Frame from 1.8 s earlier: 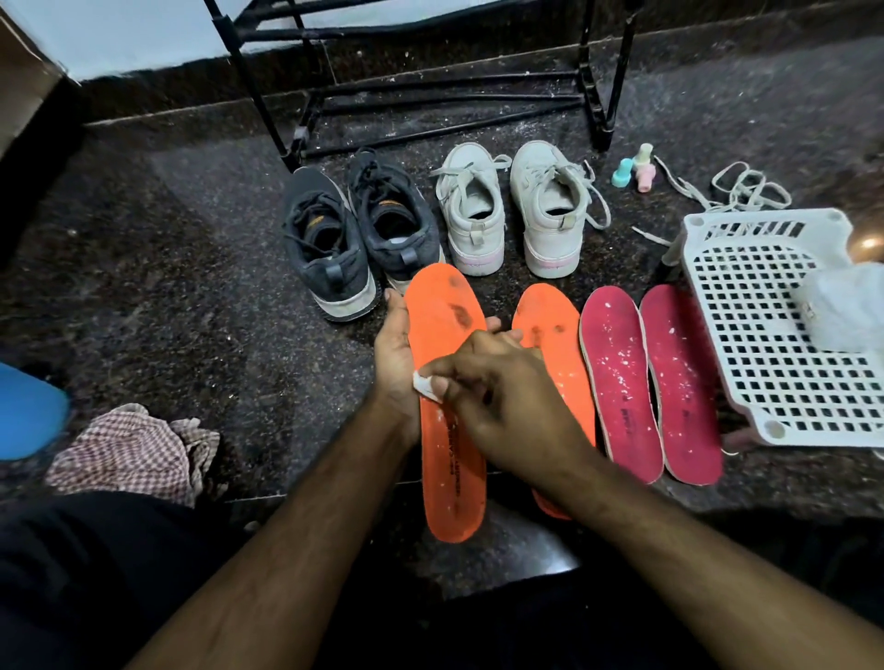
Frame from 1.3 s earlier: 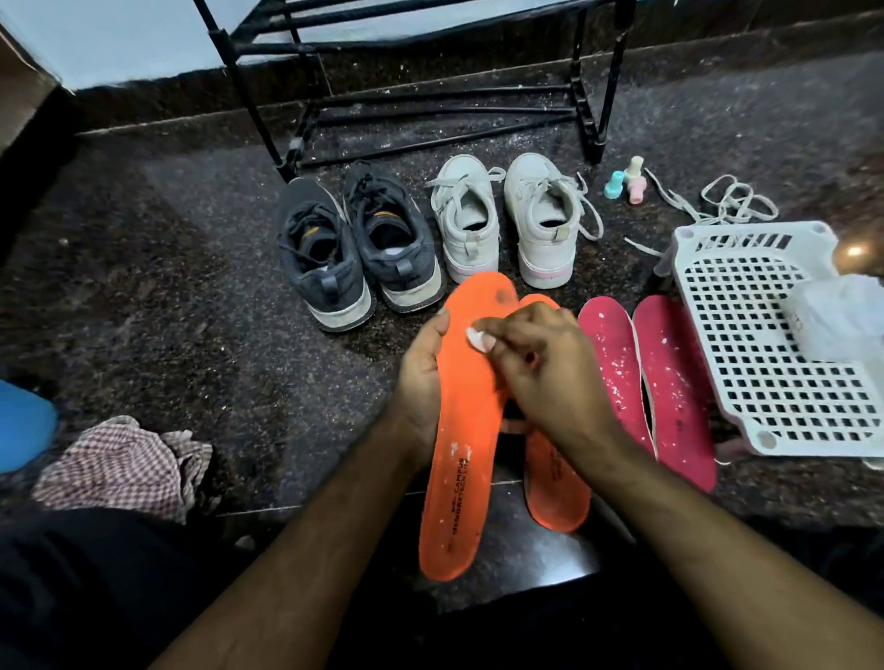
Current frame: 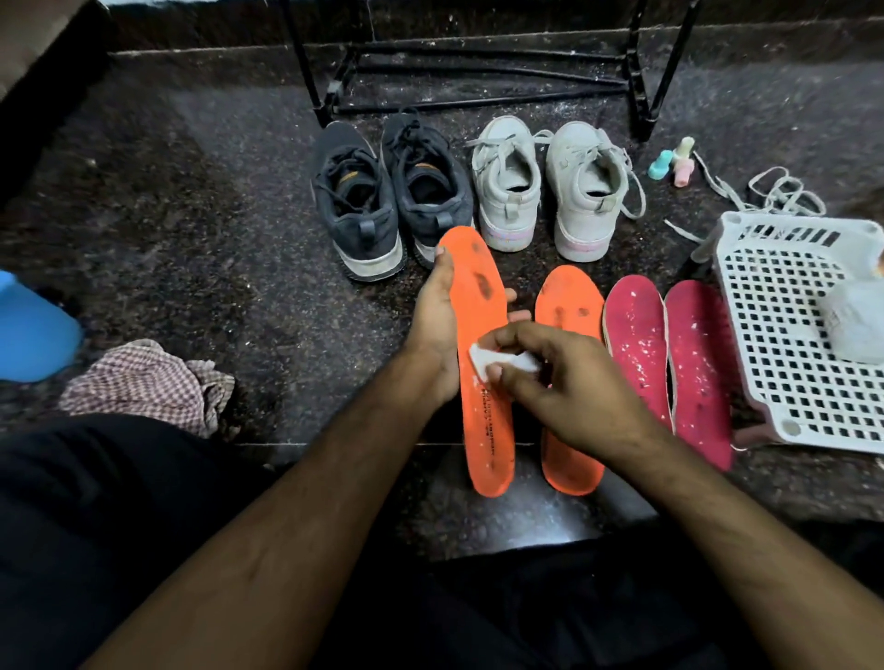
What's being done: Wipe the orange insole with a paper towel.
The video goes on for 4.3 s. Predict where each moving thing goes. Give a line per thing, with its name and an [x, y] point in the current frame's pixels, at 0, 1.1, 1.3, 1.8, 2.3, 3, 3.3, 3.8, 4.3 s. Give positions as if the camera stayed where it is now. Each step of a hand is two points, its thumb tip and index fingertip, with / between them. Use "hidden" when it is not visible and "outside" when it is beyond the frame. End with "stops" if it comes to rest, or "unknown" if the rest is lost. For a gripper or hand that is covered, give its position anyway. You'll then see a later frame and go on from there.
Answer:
orange insole: [478, 356] [476, 345] [469, 346] [480, 357] [489, 355] [487, 335] [511, 330] [517, 334] [512, 339]
folded white paper towel: [495, 361] [470, 352] [464, 387] [480, 377] [536, 334] [510, 351] [531, 328] [566, 310] [543, 360]
left hand: [449, 253]/[514, 298] [417, 251]/[488, 270] [403, 256]/[480, 268] [412, 259]/[495, 274] [428, 235]/[505, 277] [487, 270]/[538, 309] [513, 270]/[567, 307] [516, 274]/[587, 301] [509, 274]/[572, 314]
right hand: [495, 369]/[485, 348] [476, 363]/[461, 345] [475, 390]/[460, 381] [477, 379]/[465, 369] [524, 334]/[524, 324] [504, 353]/[493, 352] [534, 321]/[524, 327] [562, 304]/[562, 296] [541, 350]/[536, 366]

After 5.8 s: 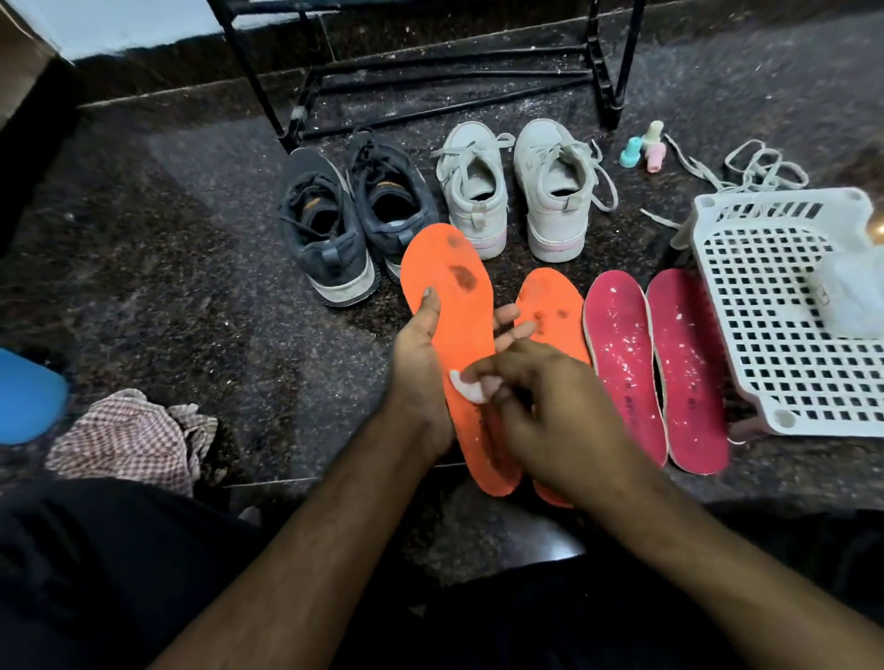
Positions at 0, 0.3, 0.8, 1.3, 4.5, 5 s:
orange insole: [463, 356] [474, 371] [460, 351] [448, 344] hidden hidden
folded white paper towel: [468, 387] [471, 326] [464, 371] [477, 369] [440, 395] [456, 405]
left hand: [439, 288]/[526, 322] [448, 293]/[529, 310] [423, 281]/[522, 318] [394, 275]/[495, 289] unknown
right hand: [495, 389]/[462, 379] [484, 354]/[459, 333] [460, 366]/[457, 388] [477, 365]/[471, 370] [456, 389]/[437, 381] [452, 406]/[437, 392]

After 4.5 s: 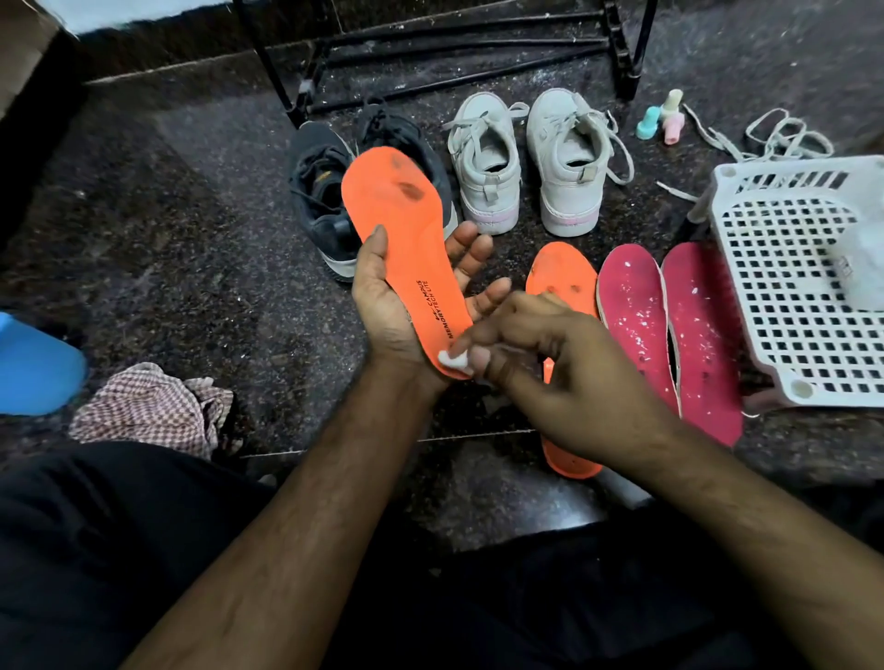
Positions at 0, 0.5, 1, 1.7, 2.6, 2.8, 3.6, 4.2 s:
orange insole: hidden hidden [412, 258] [467, 269] [491, 319] [504, 334] [482, 337] [457, 352]
folded white paper towel: [456, 361] [471, 372] [474, 354] [469, 326] [498, 279] [531, 259] [463, 304] [449, 347]
right hand: [472, 355]/[452, 347] [468, 373]/[453, 358] [473, 360]/[456, 347] [482, 335]/[464, 316] [519, 285]/[507, 268] [549, 260]/[536, 237] [499, 325]/[458, 308] [462, 363]/[445, 344]

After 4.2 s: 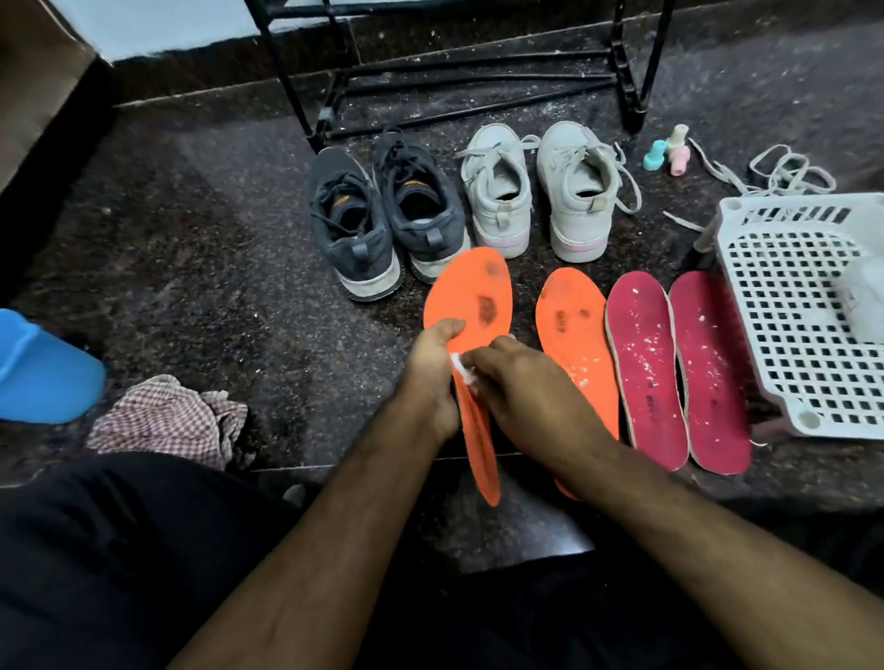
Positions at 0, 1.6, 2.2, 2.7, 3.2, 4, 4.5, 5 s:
orange insole: [468, 373] [468, 383] [467, 379] [466, 376] [468, 378] [473, 383] [475, 402] [450, 416]
folded white paper towel: [461, 367] [450, 377] [482, 455] [452, 427] [477, 388] [484, 477] [468, 413] [502, 361]
left hand: [463, 324]/[500, 330] [442, 443]/[487, 327] unknown
right hand: [474, 384]/[457, 365] [469, 389]/[453, 387] [503, 455]/[488, 459] [467, 430]/[452, 431] [494, 396]/[478, 391] [508, 472]/[482, 475] [486, 410]/[470, 406] [521, 360]/[504, 355]

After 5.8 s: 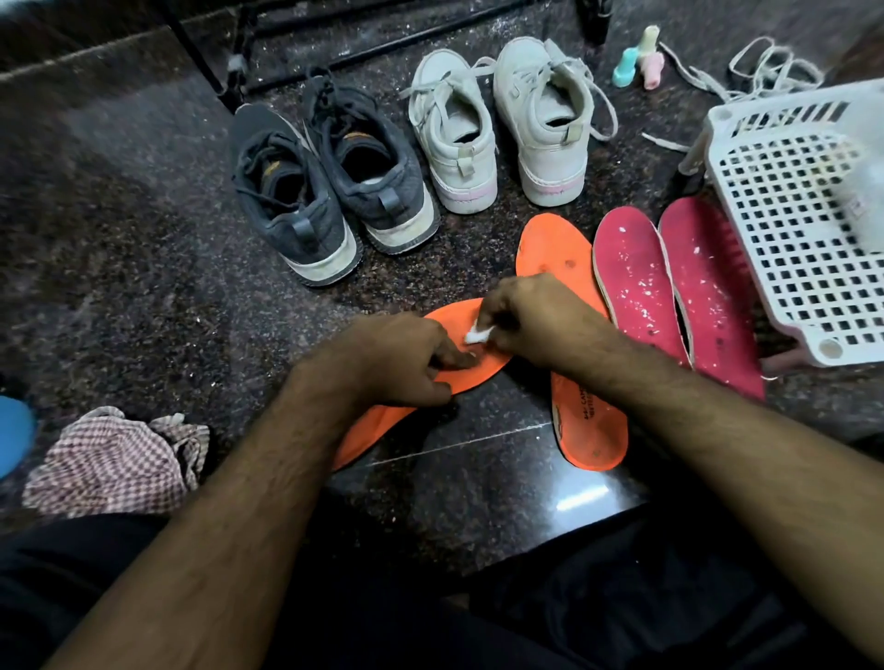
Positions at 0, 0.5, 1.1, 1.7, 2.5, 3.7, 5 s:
orange insole: [414, 380] [419, 369] [421, 316] [419, 327] [339, 346] [321, 347] [321, 347]
orange insole: [575, 341] [575, 341] [575, 341] [575, 341] [554, 344] [523, 367] [527, 346]
folded white paper towel: [478, 334] [498, 324] [462, 313] [470, 312] [507, 322] [510, 377] [487, 327]
left hand: [451, 388]/[482, 356] [463, 391]/[483, 352] [449, 360]/[478, 347] [463, 400]/[472, 363] [424, 335]/[396, 300] [505, 397]/[492, 288] [507, 384]/[478, 278]
right hand: [499, 335]/[482, 328] [518, 326]/[501, 316] [482, 329]/[462, 319] [480, 330]/[465, 326] [517, 320]/[503, 311] [509, 374]/[504, 370] [496, 333]/[492, 324]

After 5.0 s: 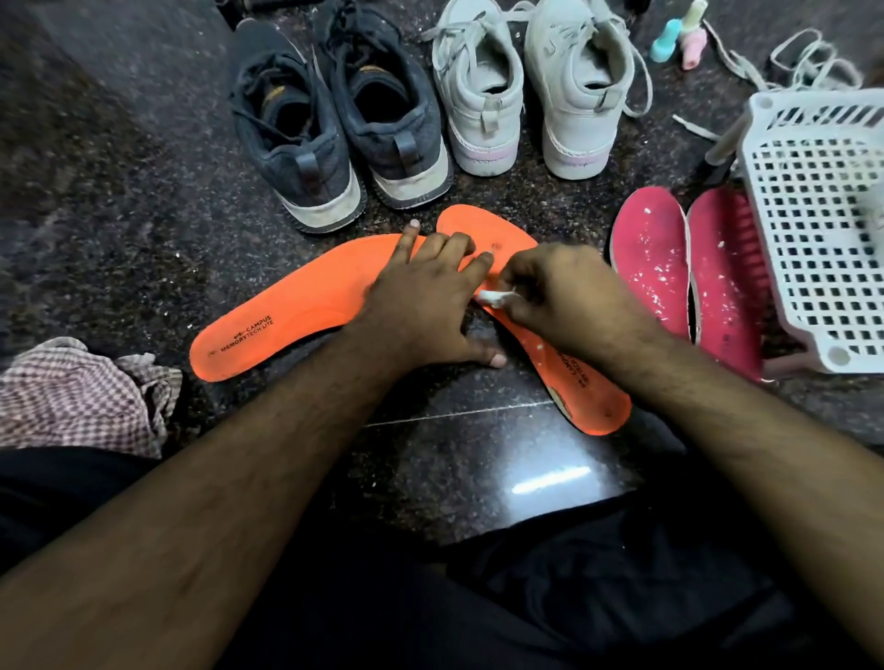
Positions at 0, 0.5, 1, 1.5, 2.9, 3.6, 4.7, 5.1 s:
orange insole: [535, 321] [537, 317] [539, 316] [545, 354] [532, 391] [532, 397] [527, 369] [529, 356]
folded white paper towel: [493, 297] [521, 320] [522, 348] [513, 314] [498, 261] [496, 347] [478, 341] [477, 344]
left hand: [507, 358]/[488, 246] [511, 355]/[489, 249] [499, 349]/[484, 249] [499, 349]/[499, 237] [509, 356]/[494, 198] [509, 372]/[512, 222] [492, 351]/[509, 265] [490, 377]/[499, 259]
right hand: [503, 304]/[498, 295] [533, 323]/[524, 316] [531, 348]/[521, 343] [530, 316]/[510, 307] [512, 276]/[499, 265] [504, 363]/[497, 346] [483, 353]/[475, 341] [482, 346]/[480, 337]

